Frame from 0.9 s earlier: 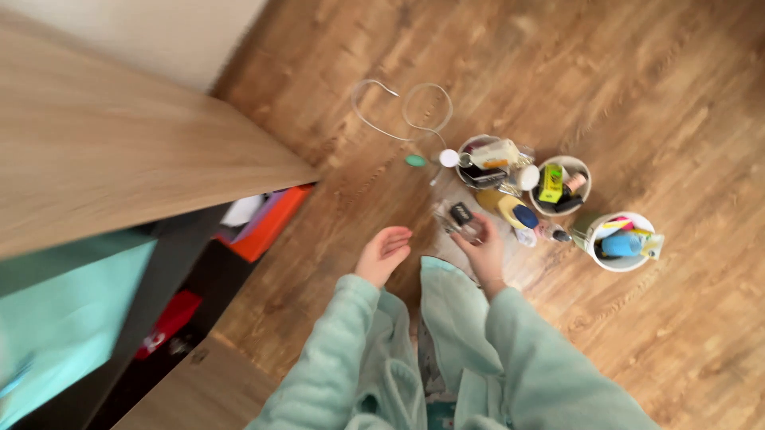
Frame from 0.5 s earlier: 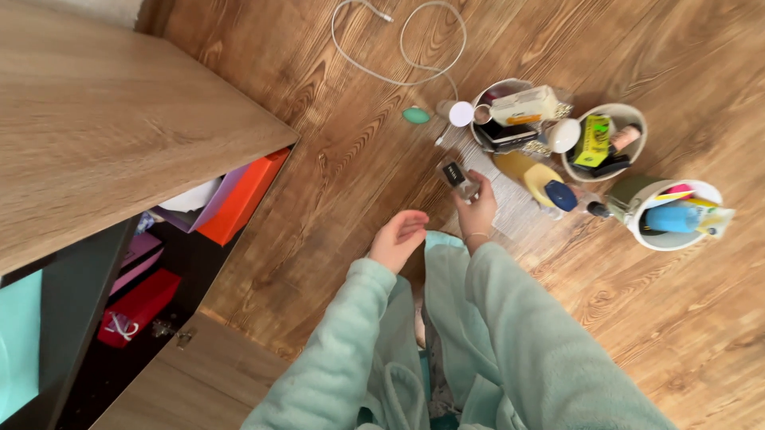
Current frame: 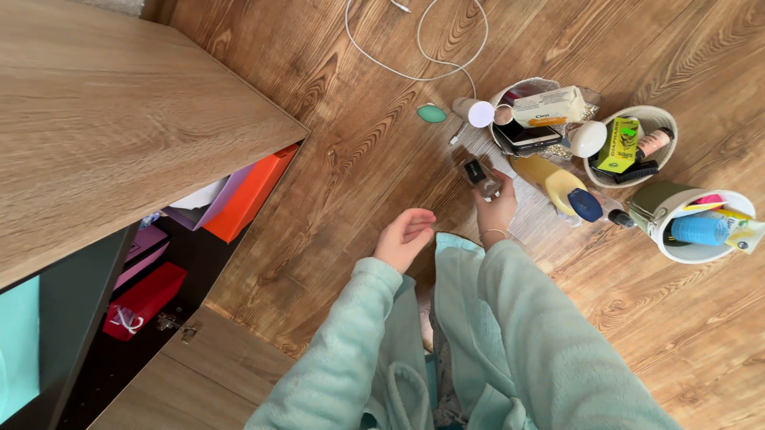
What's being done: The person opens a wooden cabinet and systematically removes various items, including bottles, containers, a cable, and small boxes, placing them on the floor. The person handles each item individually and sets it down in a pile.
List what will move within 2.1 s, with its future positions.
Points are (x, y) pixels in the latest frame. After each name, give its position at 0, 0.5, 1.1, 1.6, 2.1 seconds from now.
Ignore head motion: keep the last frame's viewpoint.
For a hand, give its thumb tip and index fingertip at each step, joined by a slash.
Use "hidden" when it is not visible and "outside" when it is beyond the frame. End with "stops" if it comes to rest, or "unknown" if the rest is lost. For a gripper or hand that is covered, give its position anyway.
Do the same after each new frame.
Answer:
left hand: (431, 233)/(432, 215) (424, 240)/(425, 222) (372, 306)/(366, 264) unknown
right hand: (472, 191)/(495, 172) (471, 202)/(497, 173) (412, 260)/(420, 223) unknown

